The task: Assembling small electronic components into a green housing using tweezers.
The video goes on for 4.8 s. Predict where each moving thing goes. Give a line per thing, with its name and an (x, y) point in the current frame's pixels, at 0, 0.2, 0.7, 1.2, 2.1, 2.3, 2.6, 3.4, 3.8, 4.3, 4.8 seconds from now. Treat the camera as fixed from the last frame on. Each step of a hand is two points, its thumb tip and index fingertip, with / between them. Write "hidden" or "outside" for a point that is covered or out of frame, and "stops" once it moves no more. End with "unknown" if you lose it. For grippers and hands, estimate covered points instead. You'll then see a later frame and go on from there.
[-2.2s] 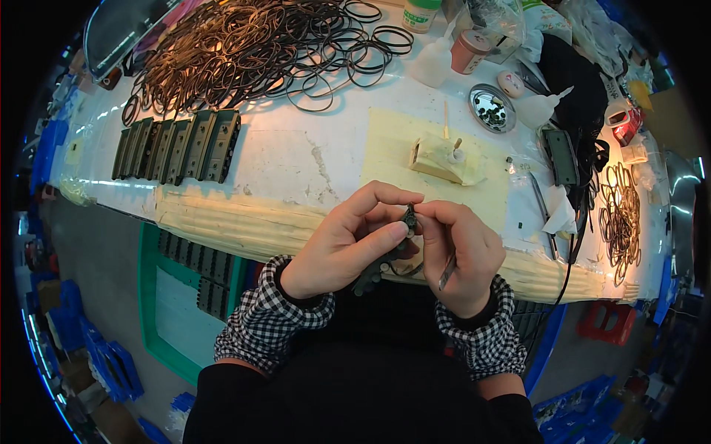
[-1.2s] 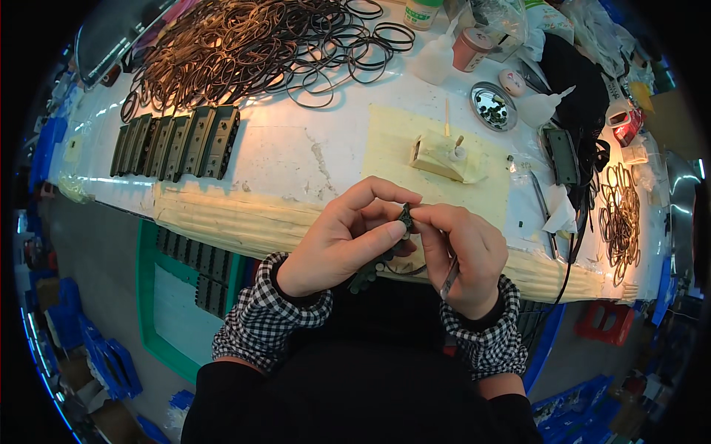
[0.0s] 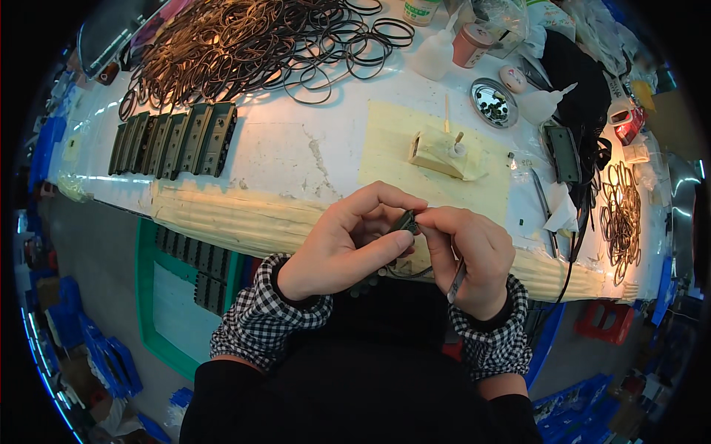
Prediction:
dark green model tank hull housing: (400, 228) (401, 226) (403, 228) (395, 242) (400, 225) (400, 222) (401, 223) (384, 246) (381, 225) (375, 209) (375, 207)
black rubber track loop: (411, 273) (412, 272) (416, 271) (411, 269) (414, 272) (413, 272) (411, 272) (403, 254) (405, 214) (390, 206) (389, 207)
metal tweezers: (457, 280) (458, 278) (456, 285) (453, 281) (459, 275) (456, 277) (452, 283) (437, 280) (431, 284) (433, 288) (438, 284)
left hand: (401, 240)/(420, 208) (406, 239)/(421, 206) (407, 238)/(426, 210) (405, 228)/(416, 196) (404, 238)/(420, 206) (403, 236)/(419, 205) (404, 236)/(420, 204) (395, 219)/(406, 186) (379, 183)/(385, 162) (370, 166)/(375, 151) (371, 166)/(376, 149)
right hand: (423, 229)/(428, 218) (423, 228)/(428, 217) (438, 248)/(429, 219) (423, 225)/(426, 213) (421, 223)/(425, 215) (423, 223)/(425, 215) (424, 225)/(425, 216) (418, 231)/(415, 211) (416, 243)/(404, 212) (384, 257)/(385, 246) (391, 253)/(392, 245)

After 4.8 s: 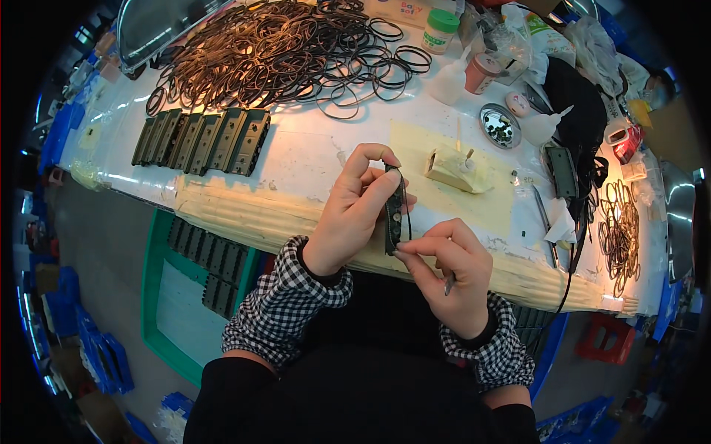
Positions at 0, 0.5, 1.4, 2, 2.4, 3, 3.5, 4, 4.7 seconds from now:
dark green model tank hull housing: (393, 213) (393, 210) (392, 206) (389, 207) (384, 202) (401, 240) (398, 275) (398, 238) (408, 247)
black rubber track loop: (407, 213) (401, 211) (400, 206) (397, 206) (394, 201) (408, 243) (402, 283) (397, 246) hidden
metal tweezers: (449, 283) (434, 273) (434, 310) (454, 249) (451, 252) (483, 253) (492, 239) (478, 253) (461, 273)
left hand: (392, 176)/(396, 162) (389, 174)/(394, 161) (382, 165)/(384, 154) (372, 169)/(372, 150) (368, 160)/(367, 141) (406, 206)/(412, 161) (419, 256)/(433, 197) (411, 255)/(412, 231) (406, 253)/(406, 234)
right hand: (406, 255)/(408, 246) (399, 257)/(404, 248) (407, 257)/(410, 245) (405, 237)/(412, 239) (400, 255)/(403, 252) (438, 223)/(433, 200) (437, 251)/(426, 232) (430, 243)/(431, 233) (430, 252)/(431, 236)

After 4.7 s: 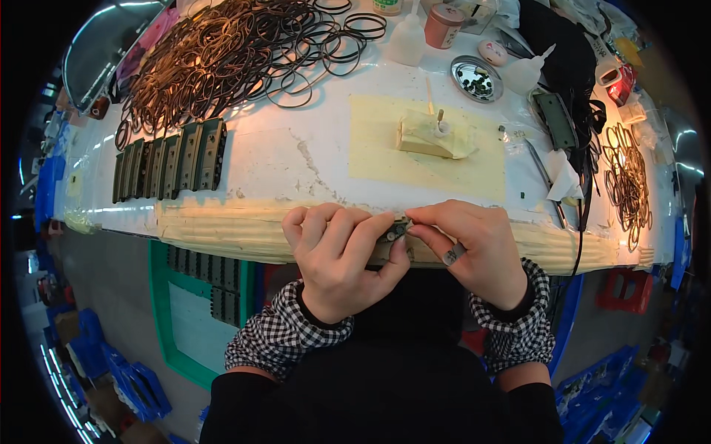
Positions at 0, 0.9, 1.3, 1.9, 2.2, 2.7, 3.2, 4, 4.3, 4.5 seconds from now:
dark green model tank hull housing: (391, 232) (384, 233) (385, 222) (389, 217) (389, 218) (406, 257) (391, 216) (385, 221) (389, 225) (397, 232)
black rubber track loop: hidden hidden hidden hidden hidden (385, 260) (400, 221) (394, 231) (398, 225) (405, 229)
metal tweezers: (454, 253) (468, 257) (472, 238) (472, 237) (470, 238) (483, 202) (478, 225) (431, 287) (495, 242) (493, 243)
left hand: (391, 238)/(385, 219) (390, 238)/(377, 223) (388, 231)/(382, 208) (369, 209)/(375, 197) (366, 211)/(375, 198) (383, 240)/(404, 205) (396, 226)/(375, 163) (391, 224)/(385, 169) (381, 211)/(367, 151) (388, 215)/(376, 157)
right hand: (415, 235)/(415, 216) (420, 233)/(417, 210) (412, 223)/(412, 196) (404, 203)/(414, 195) (404, 204)/(413, 197) (415, 191)/(415, 186) (407, 211)/(408, 197) (409, 225)/(401, 196) (580, 289)/(478, 209) (486, 258)/(469, 206)

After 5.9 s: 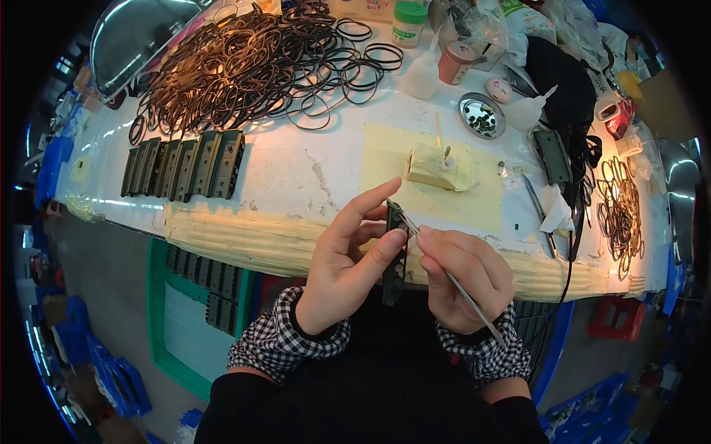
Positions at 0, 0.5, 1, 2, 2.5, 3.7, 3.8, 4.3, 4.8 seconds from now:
dark green model tank hull housing: (394, 255) (407, 237) (393, 235) (383, 220) (387, 224) (396, 187) (395, 188) (398, 192) (399, 192)
metal tweezers: (455, 283) (459, 230) (451, 235) (471, 269) (463, 275) (515, 193) (519, 196) (498, 194) (499, 195)
glue applicator needle with taped handle: (447, 153) (447, 153) (447, 153) (447, 153) (447, 153) (467, 148) (463, 161) (441, 175) (441, 172)
left hand: (400, 239)/(392, 184) (391, 246)/(394, 233) (395, 247)/(398, 221) (385, 239)/(380, 218) (385, 239)/(385, 219) (388, 204)/(389, 176) (388, 204)/(389, 176) (396, 207)/(395, 178) (395, 208)/(395, 179)
right hand: (415, 256)/(424, 236) (431, 233)/(427, 214) (417, 239)/(426, 230) (426, 264)/(427, 234) (418, 262)/(415, 238) (479, 152)/(491, 145) (476, 157)/(484, 153) (463, 152)/(454, 158) (466, 149)/(455, 157)

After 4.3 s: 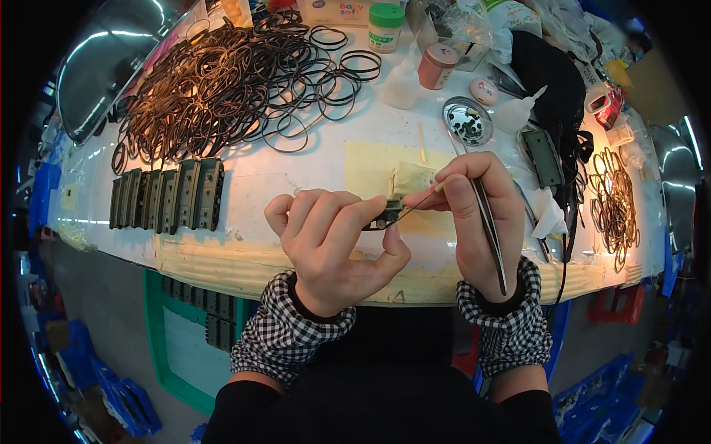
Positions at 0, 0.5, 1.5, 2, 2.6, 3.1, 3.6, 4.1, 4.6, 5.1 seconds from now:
dark green model tank hull housing: (381, 216) (382, 217) (381, 216) (384, 214) (389, 219) (387, 218) (373, 223) (396, 256) (405, 262) (407, 259)
metal tweezers: (484, 216) (486, 217) (489, 212) (476, 244) (479, 254) (477, 252) (514, 222) (496, 212) (492, 239) (520, 232)
glue applicator needle with taped handle: (423, 200) (424, 196) (433, 171) (433, 171) (433, 171) (433, 171) (433, 171) (449, 172) (445, 226) (470, 203)
left hand: (380, 230)/(377, 204) (380, 231)/(376, 205) (377, 231)/(376, 206) (385, 228)/(380, 203) (395, 229)/(384, 208) (391, 229)/(383, 207) (379, 235)/(371, 212) (371, 233)/(386, 236) (382, 234)/(396, 241) (385, 244)/(396, 239)
right hand: (446, 175)/(437, 179) (449, 170)/(439, 178) (450, 186)/(475, 151) (420, 245)/(430, 220) (418, 249)/(427, 230) (415, 248)/(427, 228) (466, 178)/(477, 164) (459, 173)/(469, 165) (439, 226)/(444, 221) (480, 197)/(477, 191)

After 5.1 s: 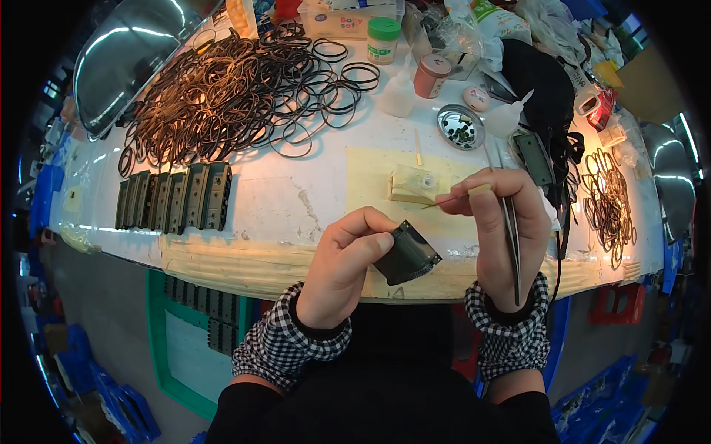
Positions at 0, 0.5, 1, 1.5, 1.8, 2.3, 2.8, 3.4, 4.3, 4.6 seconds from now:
dark green model tank hull housing: (404, 253) (398, 237) (411, 229) (407, 228) (407, 235) (405, 231) (398, 223) (391, 222) (384, 212) (384, 209)
black rubber track loop: hidden hidden hidden hidden hidden (384, 228) (378, 220) (368, 217) (364, 209) (364, 206)
metal tweezers: (508, 222) (462, 199) (476, 231) (470, 228) (474, 226) (480, 219) (461, 239) (475, 247) (460, 263) (458, 272)
glue applicator needle with taped handle: (460, 196) (432, 175) stops
left hand: (384, 239)/(394, 235) (384, 231)/(394, 219) (387, 220)/(400, 200) (388, 226)/(385, 209) (390, 227)/(384, 212) (397, 237)/(389, 200) (393, 244)/(380, 200) (389, 238)/(375, 196) (389, 241)/(366, 180) (387, 246)/(365, 184)
right hand: (469, 192)/(467, 187) (438, 181)/(445, 171) (427, 214)/(440, 205) (425, 212)/(434, 205) (424, 214)/(435, 204) (430, 209)/(436, 199) (421, 216)/(441, 216) (434, 214)/(452, 211) (418, 243)/(437, 235) (414, 254)/(436, 246)

